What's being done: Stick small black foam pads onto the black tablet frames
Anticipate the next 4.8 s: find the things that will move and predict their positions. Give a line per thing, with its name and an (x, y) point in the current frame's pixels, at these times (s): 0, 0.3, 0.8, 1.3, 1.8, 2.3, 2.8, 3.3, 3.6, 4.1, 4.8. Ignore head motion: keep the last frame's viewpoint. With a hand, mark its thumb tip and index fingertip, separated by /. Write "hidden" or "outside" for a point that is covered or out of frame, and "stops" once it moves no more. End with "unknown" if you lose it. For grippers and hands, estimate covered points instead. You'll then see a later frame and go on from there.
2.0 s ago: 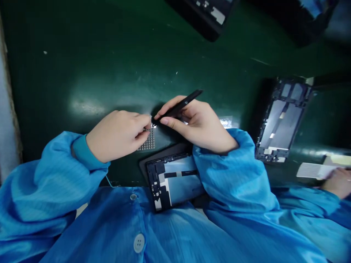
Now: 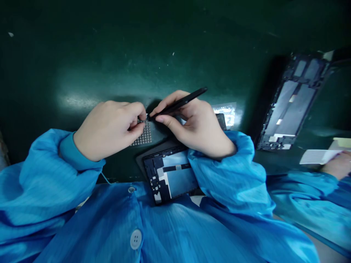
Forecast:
black tweezers: (178, 104) (222, 157) (213, 170) (178, 105) (267, 153) (243, 157) (178, 107) (219, 114) (253, 154) (253, 152) (194, 108)
clear sheet of black foam pads: (167, 130) (179, 123) (179, 123) (168, 130) (177, 123) (177, 122) (171, 129) (174, 126) (176, 123) (175, 124) (174, 127)
right hand: (152, 116)/(156, 114) (193, 147)/(198, 148) (181, 155)/(186, 152) (153, 120)/(152, 114) (231, 140)/(233, 142) (215, 147)/(223, 145) (155, 120)/(154, 117) (195, 121)/(191, 120) (228, 145)/(232, 144) (205, 139)/(208, 134) (172, 125)/(170, 120)

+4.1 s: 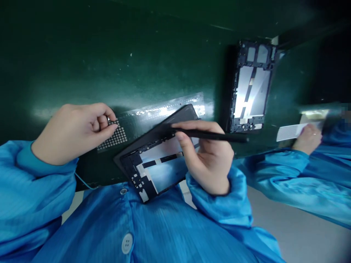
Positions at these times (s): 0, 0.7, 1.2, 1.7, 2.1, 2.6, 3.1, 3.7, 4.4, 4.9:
black tweezers: (210, 135) (148, 103) (233, 179) (229, 187) hidden hidden hidden (342, 175) (136, 111) (169, 157)
black tablet frame: (162, 159) (162, 159) (167, 157) (161, 155) (175, 157) outside outside outside outside hidden
black tablet frame: hidden hidden hidden hidden outside outside hidden (174, 162) (164, 158) (164, 158)
clear sheet of black foam pads: (149, 121) (148, 124) (138, 119) (138, 119) (138, 119) (138, 119) (138, 119) (138, 119) (145, 123) (153, 120)
left hand: (115, 126)/(112, 124) (113, 126)/(112, 125) (153, 154)/(142, 132) (148, 152)/(140, 127) (167, 150)/(153, 131) (73, 71)/(60, 53) outside/(29, 36) (153, 172)/(156, 155) (115, 130)/(113, 132) (111, 129)/(111, 132)
right hand: (171, 130)/(172, 126) (128, 121)/(134, 118) (214, 172)/(216, 171) (215, 178)/(215, 178) (182, 184)/(187, 171) outside unknown

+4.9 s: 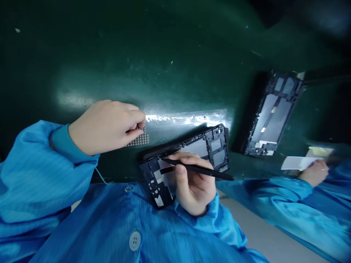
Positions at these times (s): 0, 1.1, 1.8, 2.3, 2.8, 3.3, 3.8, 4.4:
black tweezers: (199, 169) (177, 120) (204, 173) (177, 125) (254, 151) (241, 155) (175, 134) (250, 150)
left hand: (136, 129)/(133, 131) (136, 129)/(134, 130) (136, 128)/(134, 130) (136, 128)/(135, 130) (139, 128)/(133, 131) (138, 125)/(134, 129) (138, 129)/(134, 132) (147, 127)/(136, 129)
right hand: (180, 165)/(182, 162) (162, 132)/(159, 130) (179, 163)/(184, 160) (157, 135)/(153, 130) (224, 142)/(225, 141) (204, 147)/(208, 140) (158, 140)/(154, 138) (225, 143)/(225, 140)

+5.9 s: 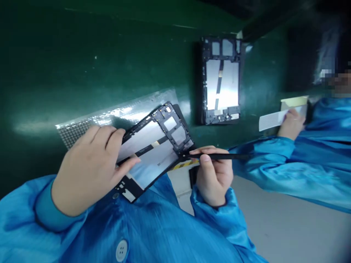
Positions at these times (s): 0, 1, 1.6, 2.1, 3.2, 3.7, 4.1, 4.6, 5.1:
black tweezers: (217, 156) hidden hidden hidden (269, 95) (265, 114) (258, 153) (119, 113) (95, 106)
black tablet frame: (154, 150) (164, 163) outside hidden hidden hidden hidden hidden hidden
black tablet frame: hidden outside outside outside (220, 81) (222, 83) stops
black tablet frame: hidden outside outside outside outside outside (143, 68) (133, 167) (133, 167)
clear sheet of black foam pads: (116, 118) (116, 118) (116, 118) (116, 118) (116, 118) (116, 118) (116, 118) (124, 127) (127, 129)
left hand: (136, 157)/(124, 134) (150, 174)/(139, 139) outside (13, 91)/(34, 91) (223, 82)/(208, 73) (168, 80)/(151, 59) (134, 49)/(133, 55) (94, 131)/(97, 129) (85, 133)/(87, 135)
right hand: (202, 152)/(203, 150) (168, 186)/(179, 169) outside unknown

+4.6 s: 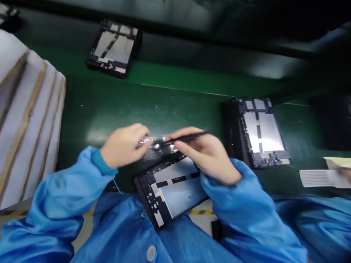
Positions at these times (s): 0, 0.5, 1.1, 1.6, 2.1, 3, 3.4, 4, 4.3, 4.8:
black tweezers: (184, 138) (157, 130) (182, 176) (181, 163) (157, 130) (186, 175) (159, 133) (158, 133) (220, 158) (208, 160)
left hand: (152, 146)/(151, 145) (138, 145)/(137, 147) (139, 147)/(136, 147) (140, 146)/(138, 146) (140, 146)/(140, 147) (139, 144)/(140, 145) stops
right hand: (172, 144)/(171, 138) (146, 137)/(146, 136) (174, 176)/(174, 172) (161, 165)/(159, 157) (146, 140)/(146, 138) (171, 174)/(171, 168) (150, 141)/(148, 138) (149, 141)/(150, 140) (201, 154)/(202, 154) (190, 159)/(189, 153)

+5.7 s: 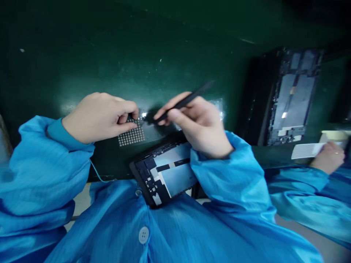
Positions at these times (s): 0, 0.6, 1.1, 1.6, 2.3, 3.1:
black tweezers: (184, 102) (235, 145) (162, 111) (169, 107) (257, 183) hidden
black tablet frame: (170, 168) (170, 168) (170, 168) (170, 168) (189, 162) (192, 174)
left hand: (132, 123)/(131, 121) (136, 123)/(131, 119) (132, 124)/(131, 121) (131, 124)/(130, 120) (169, 168)/(161, 137) (169, 173)/(168, 145)
right hand: (169, 116)/(167, 114) (211, 140)/(213, 136) (149, 121)/(144, 119) (157, 120)/(155, 118) (235, 175)/(236, 174) (183, 198)/(197, 185)

